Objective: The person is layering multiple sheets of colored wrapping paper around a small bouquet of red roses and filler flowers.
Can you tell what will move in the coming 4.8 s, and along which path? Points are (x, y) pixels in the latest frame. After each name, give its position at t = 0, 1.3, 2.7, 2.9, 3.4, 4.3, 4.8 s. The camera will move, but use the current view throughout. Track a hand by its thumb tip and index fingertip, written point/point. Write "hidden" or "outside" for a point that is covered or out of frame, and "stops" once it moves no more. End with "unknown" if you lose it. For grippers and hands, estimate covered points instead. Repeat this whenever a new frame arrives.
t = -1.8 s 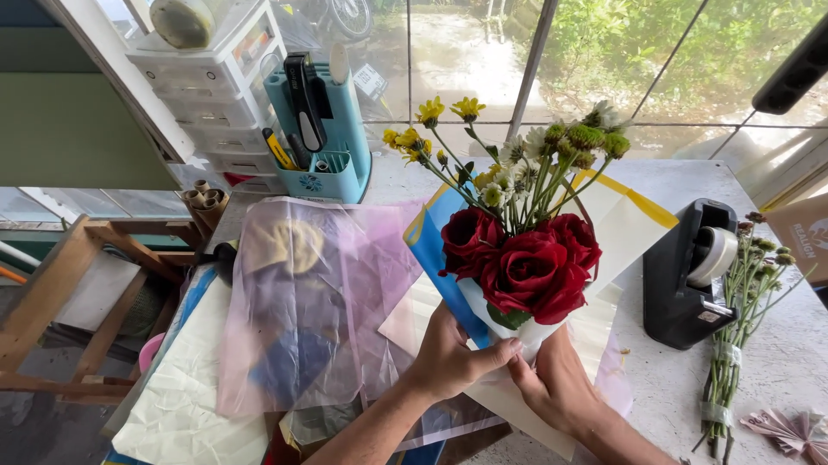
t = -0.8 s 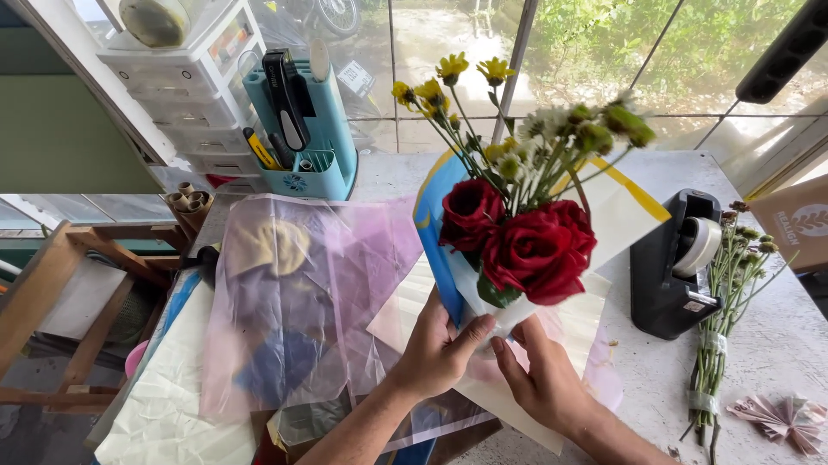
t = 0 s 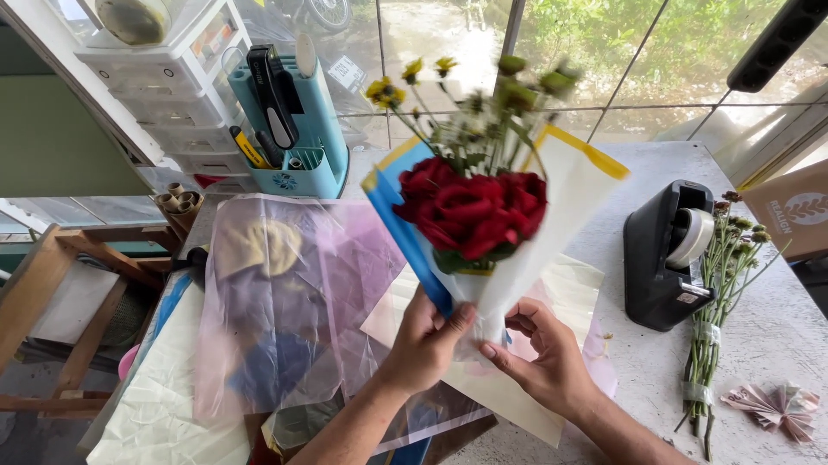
bouquet of red roses and daisies in white wrap: (479, 209) (545, 219) (520, 213) (522, 216) (570, 239) (556, 239) (549, 240)
blue wrapping paper with gold edge: (401, 222) (433, 217) (413, 210) (412, 208) (441, 212) (423, 214) (422, 201)
left hand: (473, 308)/(473, 275) (497, 330)/(505, 311) (454, 296)/(472, 312) (463, 303)/(475, 304) (503, 347)/(501, 304) (498, 355)/(502, 324) (499, 360)/(492, 305)
right hand: (485, 350)/(494, 318) (508, 338)/(515, 313) (509, 343)/(517, 289) (508, 347)/(516, 297) (506, 351)/(504, 310) (507, 349)/(502, 339) (509, 349)/(527, 292)

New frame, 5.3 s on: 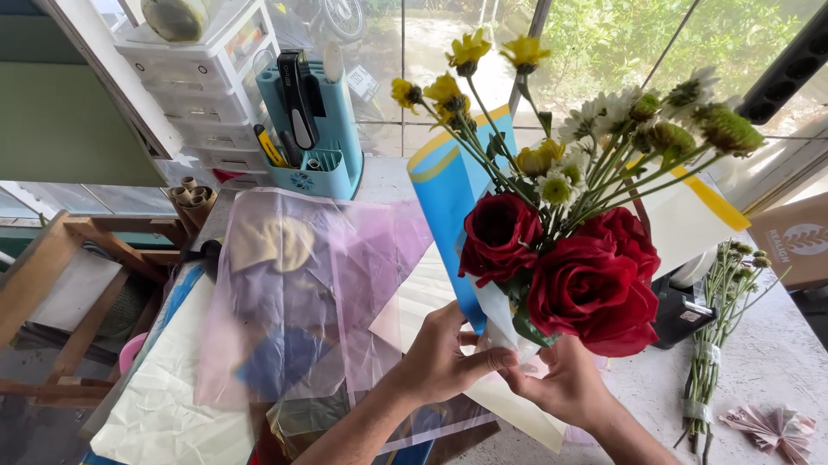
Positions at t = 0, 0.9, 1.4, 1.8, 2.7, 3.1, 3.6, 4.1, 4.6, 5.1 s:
bouquet of red roses and daisies in white wrap: (563, 245) (522, 253) (517, 259) (535, 266) (537, 261) (530, 265) (555, 258) (558, 270) (562, 274) (564, 265)
blue wrapping paper with gold edge: (446, 213) (421, 257) (418, 255) (437, 255) (437, 251) (427, 245) (450, 244) (452, 245) (446, 248) (448, 271)
left hand: (514, 359)/(509, 315) (479, 315)/(494, 318) (478, 318)/(499, 301) (482, 318)/(506, 289) (480, 346)/(509, 335) (471, 340)/(471, 346) (489, 343)/(497, 318) (482, 319)/(497, 322) (500, 344)/(494, 290) (445, 326)/(453, 306)
right hand: (500, 367)/(554, 376) (507, 367)/(502, 358) (503, 370)/(498, 370) (501, 376)/(490, 362) (506, 366)/(497, 365) (501, 374)/(493, 352) (508, 366)/(498, 347) (509, 372)/(570, 389) (511, 372)/(530, 348) (515, 382)/(506, 364)

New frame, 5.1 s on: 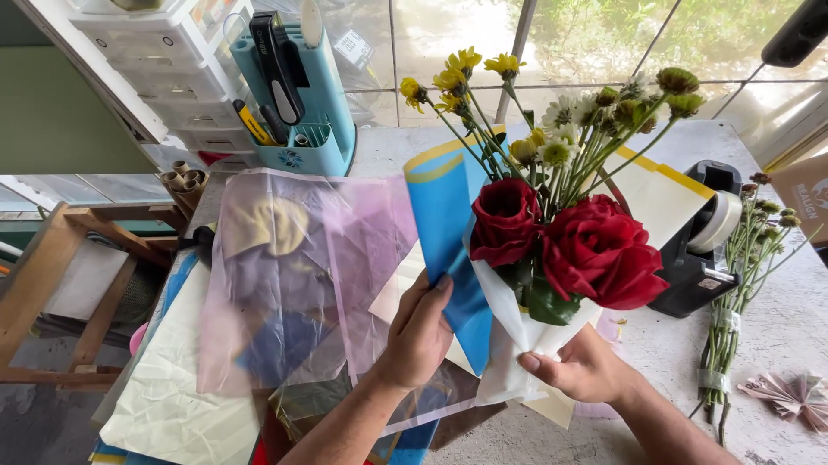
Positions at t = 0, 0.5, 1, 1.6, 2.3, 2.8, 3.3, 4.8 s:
bouquet of red roses and daisies in white wrap: (572, 232) (578, 219) (600, 245) (594, 247) (523, 257) (513, 271) (570, 242) (526, 195)
blue wrapping paper with gold edge: (448, 245) (467, 214) (461, 216) (457, 244) (410, 254) (402, 258) (459, 228) (424, 198)
left hand: (447, 302)/(454, 281) (499, 306)/(524, 270) (521, 338)/(527, 314) (523, 372)/(544, 305) (409, 276)/(400, 295) (420, 312)/(408, 288) (546, 369)/(542, 292) (512, 318)/(510, 270)
right hand: (521, 358)/(512, 338) (529, 332)/(518, 322) (524, 332)/(510, 294) (518, 340)/(507, 302) (510, 369)/(500, 352) (512, 365)/(519, 363) (525, 346)/(519, 343) (521, 319)/(496, 304)

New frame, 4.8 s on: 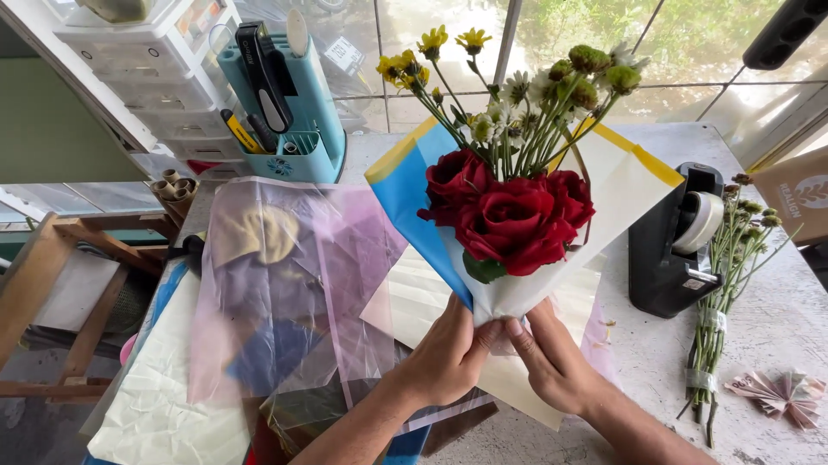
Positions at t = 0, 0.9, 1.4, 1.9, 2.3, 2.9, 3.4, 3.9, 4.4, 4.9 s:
bouquet of red roses and daisies in white wrap: (515, 200) (496, 182) (485, 179) (488, 176) (500, 178) (498, 181) (496, 177) (503, 177) (541, 205) (522, 191)
blue wrapping paper with gold edge: (414, 204) (380, 182) (367, 177) (373, 179) (386, 180) (381, 179) (381, 178) (397, 178) (415, 192) (405, 185)
strip of clear tape: hidden hidden hidden hidden (711, 255) (703, 267) (612, 318) (524, 310) hidden hidden
left hand: (502, 322)/(500, 274) (485, 313)/(486, 281) (481, 309)/(481, 281) (478, 307)/(480, 279) (484, 310)/(485, 277) (483, 310)/(484, 275) (484, 312)/(486, 275) (487, 317)/(492, 282) (500, 330)/(504, 280) (495, 323)/(495, 272)
right hand: (512, 323)/(488, 308) (739, 230)/(752, 234) (702, 246)/(712, 261) (714, 244)/(705, 264) (713, 275)/(714, 289) (693, 298)/(689, 318) (621, 322)/(608, 331) (551, 290)/(528, 310) (529, 312)/(542, 344) (517, 319)/(494, 330)

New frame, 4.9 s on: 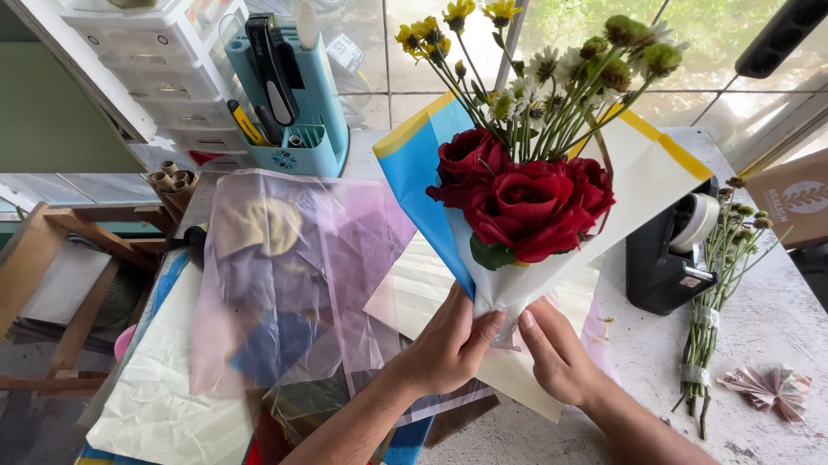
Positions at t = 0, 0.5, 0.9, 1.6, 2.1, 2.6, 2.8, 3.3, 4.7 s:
bouquet of red roses and daisies in white wrap: (530, 187) (501, 177) (473, 160) (483, 160) (486, 160) (479, 151) (485, 154) (473, 149) (472, 158)
blue wrapping paper with gold edge: (417, 178) (384, 171) (352, 159) (365, 157) (369, 158) (365, 155) (375, 155) (363, 166) (353, 199)
strip of clear tape: hidden hidden hidden (710, 253) (699, 266) (678, 306) (663, 286) (468, 295) (459, 288)
left hand: (503, 316)/(503, 267) (485, 297)/(482, 255) (474, 286)/(468, 246) (477, 290)/(474, 258) (479, 290)/(476, 253) (475, 290)/(473, 261) (478, 292)/(476, 254) (477, 294)/(466, 249) (473, 292)/(466, 253)
right hand: (523, 312)/(498, 324) (505, 349)/(496, 289) (727, 251)/(763, 247) (714, 265)/(749, 256) (692, 283)/(762, 272) (684, 306)/(741, 276) (676, 300)/(710, 248) (473, 320)/(469, 308) (459, 290)/(467, 291)

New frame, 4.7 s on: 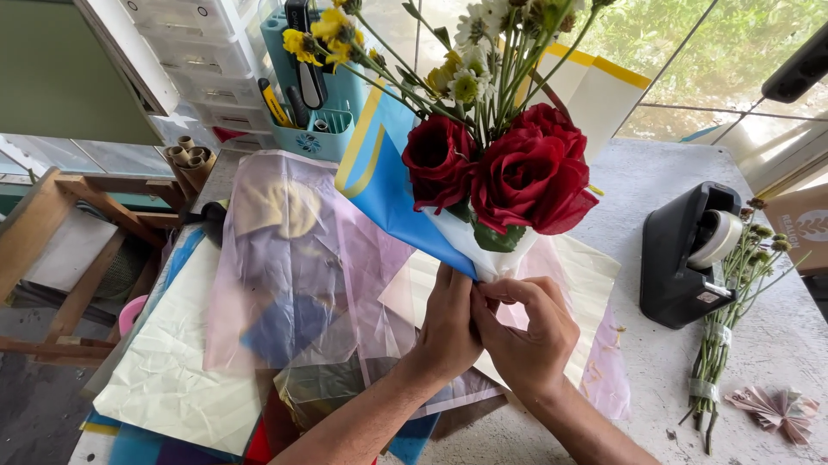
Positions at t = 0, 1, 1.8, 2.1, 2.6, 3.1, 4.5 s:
bouquet of red roses and daisies in white wrap: (505, 155) (537, 161) (576, 179) (543, 212) (551, 215) (559, 209) (498, 266)
blue wrapping paper with gold edge: (382, 187) (440, 163) (474, 175) (432, 206) (441, 217) (449, 208) (386, 263)
left hand: (495, 289)/(491, 249) (530, 298)/(523, 257) (518, 312)/(496, 240) (437, 257)/(405, 192) (412, 220)/(421, 244) (393, 230)/(395, 181) (328, 218)/(405, 182)
right hand: (480, 286)/(489, 287) (518, 281)/(516, 257) (497, 308)/(513, 277) (507, 321)/(515, 264) (535, 318)/(538, 282) (536, 319)/(530, 275) (489, 367)/(483, 330)

